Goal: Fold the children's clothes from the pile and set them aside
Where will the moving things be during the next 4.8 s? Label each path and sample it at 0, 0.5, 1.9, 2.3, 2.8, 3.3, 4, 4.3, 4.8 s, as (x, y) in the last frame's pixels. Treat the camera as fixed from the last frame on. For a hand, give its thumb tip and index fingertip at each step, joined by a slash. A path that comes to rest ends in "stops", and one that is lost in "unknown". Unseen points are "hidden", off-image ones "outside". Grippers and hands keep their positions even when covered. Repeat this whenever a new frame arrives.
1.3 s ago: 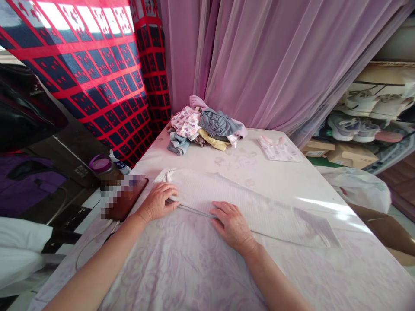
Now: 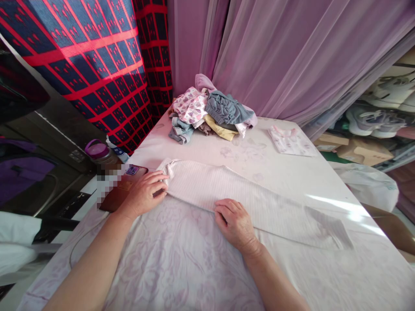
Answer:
white ribbed children's pants: (237, 194) (236, 195) (236, 195) (236, 195) (232, 194) (231, 192) stops
left hand: (164, 189)/(165, 192) (173, 194)/(183, 189) (158, 186)/(162, 189) (157, 189)/(162, 189) (189, 206)/(195, 196) (189, 206)/(194, 202) stops
right hand: (219, 210)/(214, 212) (216, 213)/(210, 208) (215, 214)/(209, 210) (215, 214)/(209, 210) (216, 214)/(208, 211) (215, 214)/(208, 213) (229, 209)/(222, 207) (233, 205)/(230, 193) (243, 201)/(246, 187)

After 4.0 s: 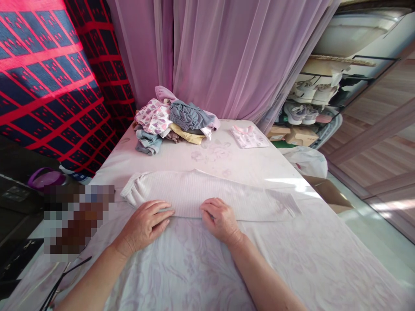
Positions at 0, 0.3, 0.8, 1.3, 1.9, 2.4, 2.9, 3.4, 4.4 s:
left hand: (166, 219)/(174, 213) (165, 219)/(174, 212) (165, 219)/(173, 211) (170, 205)/(170, 208) (167, 179)/(166, 172) (141, 174)/(142, 175) (144, 171)/(142, 173) (143, 173)/(137, 171) (133, 184)/(135, 177)
right hand: (205, 210)/(198, 211) (209, 206)/(205, 195) (218, 199)/(219, 186) (228, 198)/(231, 186) (228, 198)/(231, 186) unknown

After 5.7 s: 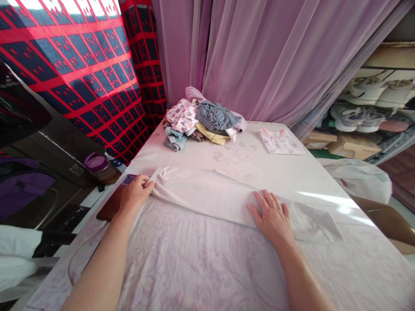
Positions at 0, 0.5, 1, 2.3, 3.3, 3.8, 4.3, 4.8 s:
left hand: (153, 182)/(149, 182) (171, 188)/(170, 190) (171, 189)/(171, 191) (168, 190)/(170, 192) (169, 190)/(171, 193) (152, 189)/(161, 184) (151, 188)/(161, 183) (162, 187)/(166, 185)
right hand: (252, 205)/(255, 193) (251, 205)/(255, 194) (227, 180)/(224, 173) (182, 170)/(184, 172) (200, 170)/(200, 172) (188, 176)/(185, 178) (169, 203)/(171, 207) (170, 206)/(170, 207)

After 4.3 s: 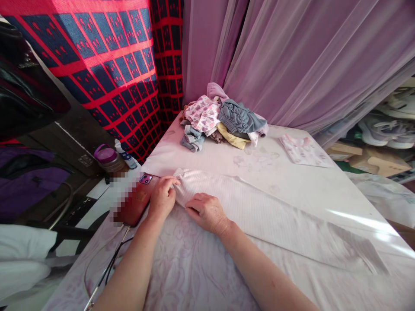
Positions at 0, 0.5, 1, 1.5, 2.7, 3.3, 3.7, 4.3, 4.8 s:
left hand: (169, 190)/(179, 185) (179, 190)/(184, 188) (181, 187)/(183, 187) (186, 190)/(185, 187) (188, 203)/(189, 203) (167, 176)/(165, 178) (162, 179)/(162, 177) (161, 183)/(159, 174) (156, 180)/(143, 165)
right hand: (188, 208)/(190, 212) (189, 212)/(188, 212) (202, 214)/(197, 214) (195, 215)/(195, 217) (200, 202)/(197, 205) (200, 203)/(196, 206) stops

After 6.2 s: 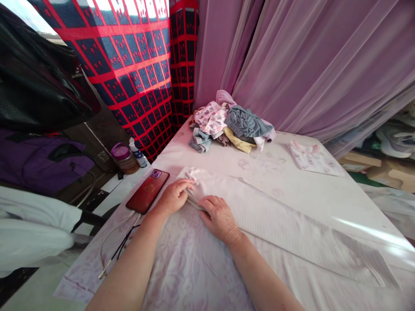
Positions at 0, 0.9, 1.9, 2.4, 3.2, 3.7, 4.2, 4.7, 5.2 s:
left hand: (183, 195)/(195, 194) (184, 193)/(183, 196) (178, 196)/(181, 198) (192, 202)/(193, 204) (202, 205)/(192, 202) (214, 213)/(213, 216) (214, 215)/(214, 215) (214, 214)/(213, 215) (220, 215)/(212, 215)
right hand: (201, 210)/(196, 206) (200, 207)/(198, 208) (199, 209)/(195, 208) (200, 211)/(195, 211) (223, 218)/(219, 221) (222, 219)/(218, 218) (266, 201)/(252, 201) (293, 207)/(258, 200) (251, 228)/(246, 228)

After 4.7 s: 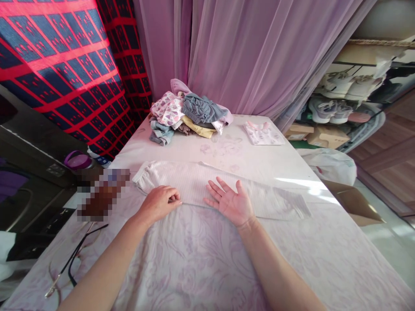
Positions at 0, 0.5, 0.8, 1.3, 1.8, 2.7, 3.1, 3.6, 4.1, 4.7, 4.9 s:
left hand: (178, 201)/(177, 202) (183, 200)/(176, 202) (185, 200)/(176, 201) (204, 214)/(208, 197) stops
right hand: (239, 177)/(213, 179) (210, 204)/(206, 205) (210, 202)/(207, 204) (218, 192)/(213, 193) (206, 165)/(205, 165) (213, 167)/(215, 171) (220, 170)/(224, 174) (227, 171)/(228, 175) (229, 169)/(227, 171) (246, 175)/(247, 180) (258, 182)/(256, 180)

